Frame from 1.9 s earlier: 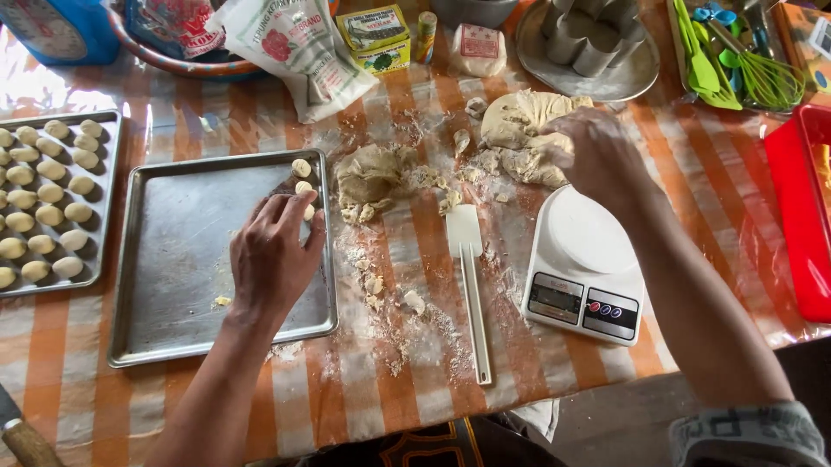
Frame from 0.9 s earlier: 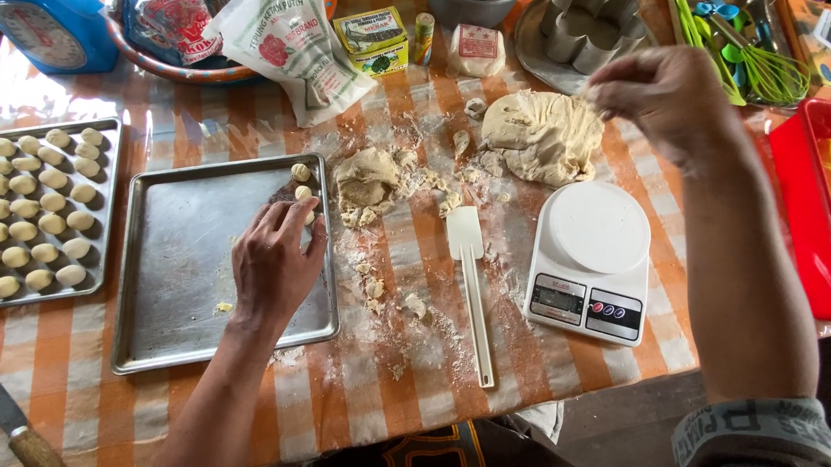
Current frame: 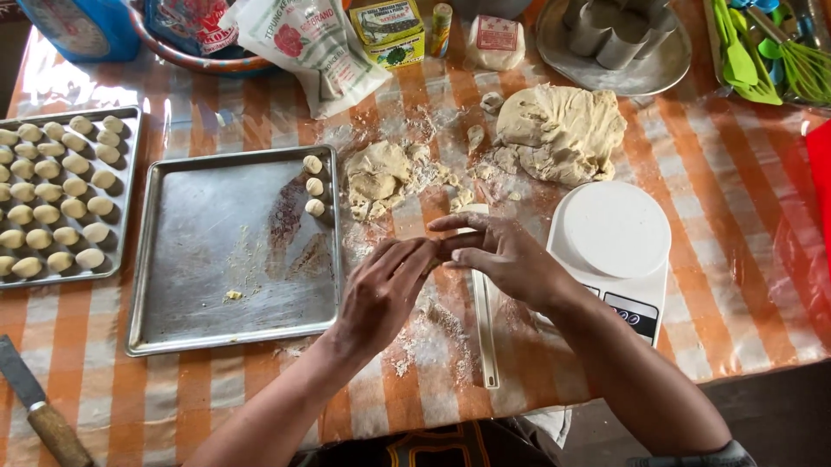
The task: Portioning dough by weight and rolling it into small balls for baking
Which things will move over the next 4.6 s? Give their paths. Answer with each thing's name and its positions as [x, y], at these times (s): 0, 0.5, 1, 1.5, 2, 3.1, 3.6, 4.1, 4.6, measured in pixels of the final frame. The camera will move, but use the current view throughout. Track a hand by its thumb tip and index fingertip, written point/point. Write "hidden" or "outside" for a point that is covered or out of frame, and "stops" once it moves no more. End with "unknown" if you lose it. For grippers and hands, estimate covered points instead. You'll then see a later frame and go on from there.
small piece of dough: [435, 250] [407, 253] [434, 252] [423, 247] [427, 257] [423, 249] [424, 247] [420, 252] [417, 249]
left hand: [423, 268]/[435, 250] [410, 252]/[412, 236] [446, 278]/[435, 238] [423, 259]/[424, 226] [420, 265]/[416, 255] [426, 256]/[423, 242] stops
right hand: [453, 254]/[433, 223] [463, 238]/[446, 217] [428, 255]/[431, 241] [434, 251]/[431, 245] [432, 269]/[435, 278] [449, 234]/[448, 249] [457, 221]/[432, 236] [445, 224]/[440, 237] [476, 236]/[440, 202]

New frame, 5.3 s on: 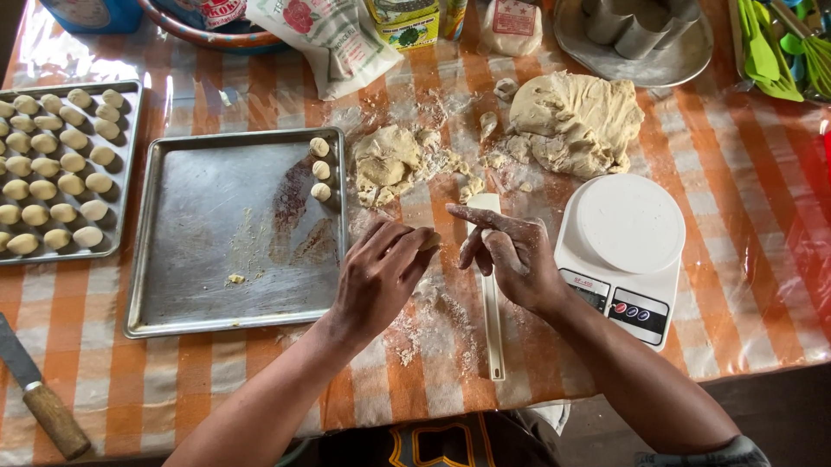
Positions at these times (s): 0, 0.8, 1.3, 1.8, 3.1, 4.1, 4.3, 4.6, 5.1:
white plastic spatula: [491, 289] [491, 289] [491, 289] [491, 289] [486, 260] [471, 277] [477, 277] [483, 277] [494, 283]
small piece of dough: [431, 240] [433, 234] [445, 236] [436, 246] [442, 230] [432, 235] [435, 237] [433, 238] [527, 227]
left hand: [433, 242]/[435, 236] [431, 242]/[434, 227] [431, 259]/[441, 242] [431, 270]/[443, 260] [417, 260]/[412, 237] [429, 259]/[415, 240] [456, 282]/[428, 247] [459, 282]/[425, 239] [428, 265]/[422, 234]
right hand: [487, 231]/[450, 213] [452, 233]/[444, 215] [452, 246]/[441, 226] [490, 275]/[479, 260] [495, 306]/[504, 256] [478, 321]/[478, 261] [481, 310]/[487, 258] [488, 314]/[492, 262] [459, 253]/[453, 261]

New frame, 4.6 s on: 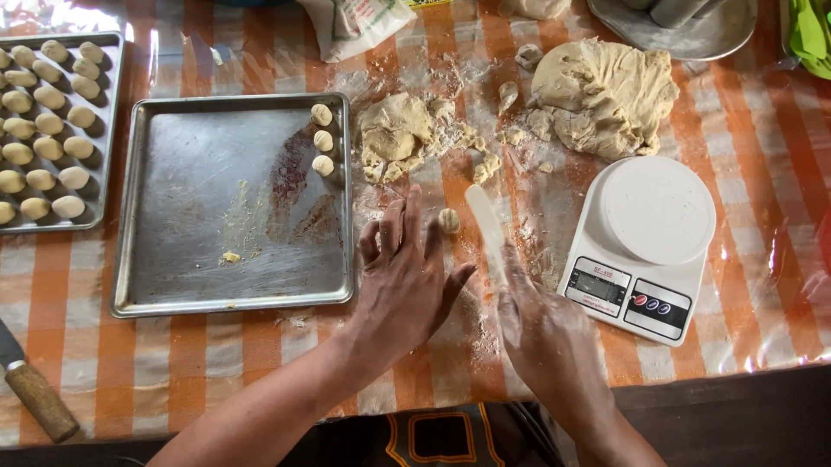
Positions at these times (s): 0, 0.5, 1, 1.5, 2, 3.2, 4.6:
small piece of dough: [448, 221] [551, 213] [670, 204] [677, 199] [682, 201] [677, 201] [648, 80]
left hand: [474, 269]/[439, 222] [442, 250]/[436, 216] [443, 263]/[437, 218] [437, 257]/[437, 217] stops
right hand: [502, 303]/[509, 249] [479, 240]/[471, 248] [664, 194]/[668, 182] [676, 206]/[680, 192] [759, 186]/[757, 175] [675, 204]/[683, 201] [645, 77]/[650, 69]

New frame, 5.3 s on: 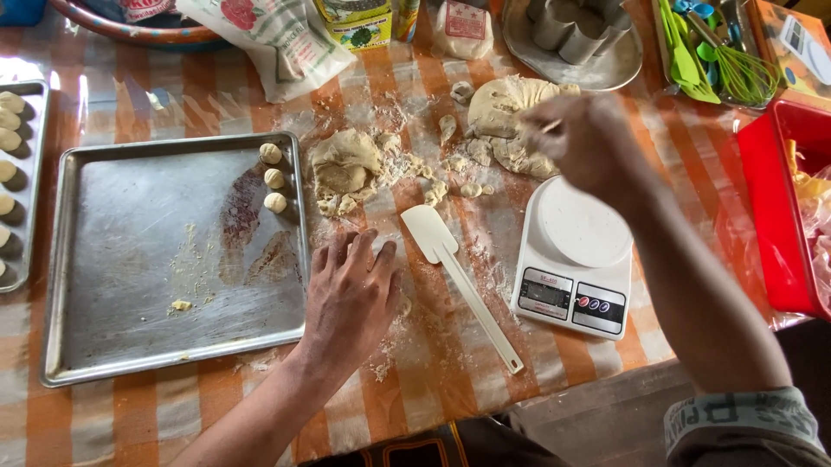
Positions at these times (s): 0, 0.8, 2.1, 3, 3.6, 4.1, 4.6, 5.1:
small piece of dough: [525, 131] [472, 191] [422, 258] [417, 251] [437, 252] [520, 233] [597, 214] [597, 214]
left hand: [397, 273]/[393, 247] [397, 271]/[392, 248] [418, 270]/[417, 252] [409, 261]/[412, 245] [398, 251]/[405, 232] stops
right hand: [517, 141]/[518, 126] [487, 204]/[494, 185] [421, 260]/[403, 268] [420, 264]/[412, 241] [451, 260]/[428, 246] [490, 249]/[478, 232] [647, 221]/[618, 193] [648, 209]/[636, 193]

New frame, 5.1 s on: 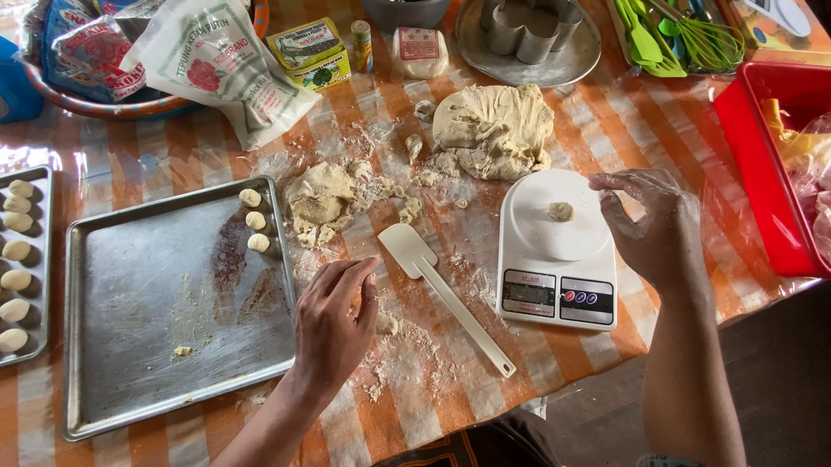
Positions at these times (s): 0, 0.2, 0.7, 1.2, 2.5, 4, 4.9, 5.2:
small piece of dough: [560, 211] [560, 211] [560, 211] [557, 212] [399, 290] hidden [386, 247] [387, 258]
left hand: [367, 280]/[375, 258] [369, 281]/[375, 257] [369, 280]/[374, 258] [368, 279]/[375, 259] [396, 302]/[396, 288] [446, 157]/[481, 106] [391, 267]/[384, 239] [378, 278]/[381, 248]
right hand: [607, 198]/[593, 185] [605, 198]/[591, 185] [587, 203]/[581, 188] [563, 218]/[559, 198] [407, 299]/[402, 288] [413, 284]/[406, 276] [449, 318]/[447, 273] [457, 332]/[457, 287]

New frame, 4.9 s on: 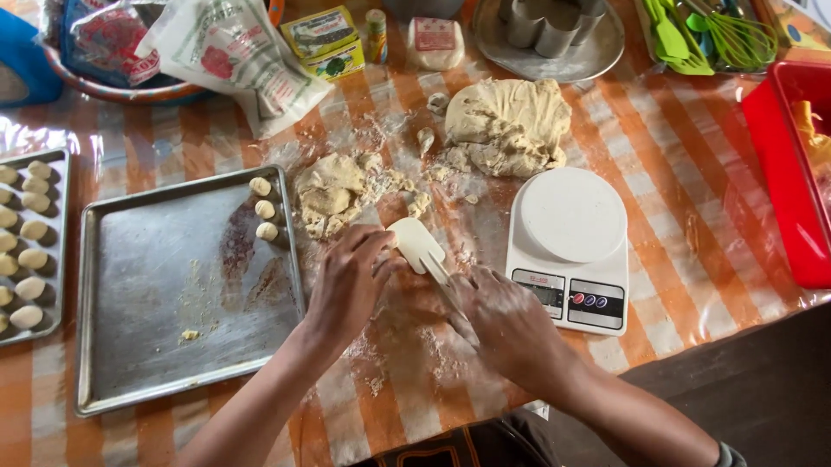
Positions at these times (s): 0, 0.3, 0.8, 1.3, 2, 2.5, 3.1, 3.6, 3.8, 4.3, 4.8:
white plastic spatula: [448, 288] [451, 279] [458, 288] [464, 299] stops
small piece of dough: [393, 241] [394, 253] [573, 214] stops
left hand: [397, 262]/[391, 233] [384, 272]/[387, 242] [386, 292]/[380, 268] [382, 286]/[379, 272] [385, 290]/[380, 264] [382, 285]/[380, 266] [383, 281]/[379, 272] [381, 283]/[377, 266] stops
right hand: [454, 316]/[453, 271] [460, 330]/[462, 286] [457, 289]/[455, 252] [468, 255]/[465, 251] [605, 204]/[604, 195] [602, 207]/[600, 200] [595, 218]/[592, 207] [587, 220]/[588, 203] [578, 219]/[587, 204] [588, 214]/[588, 204] [573, 218]/[581, 202]

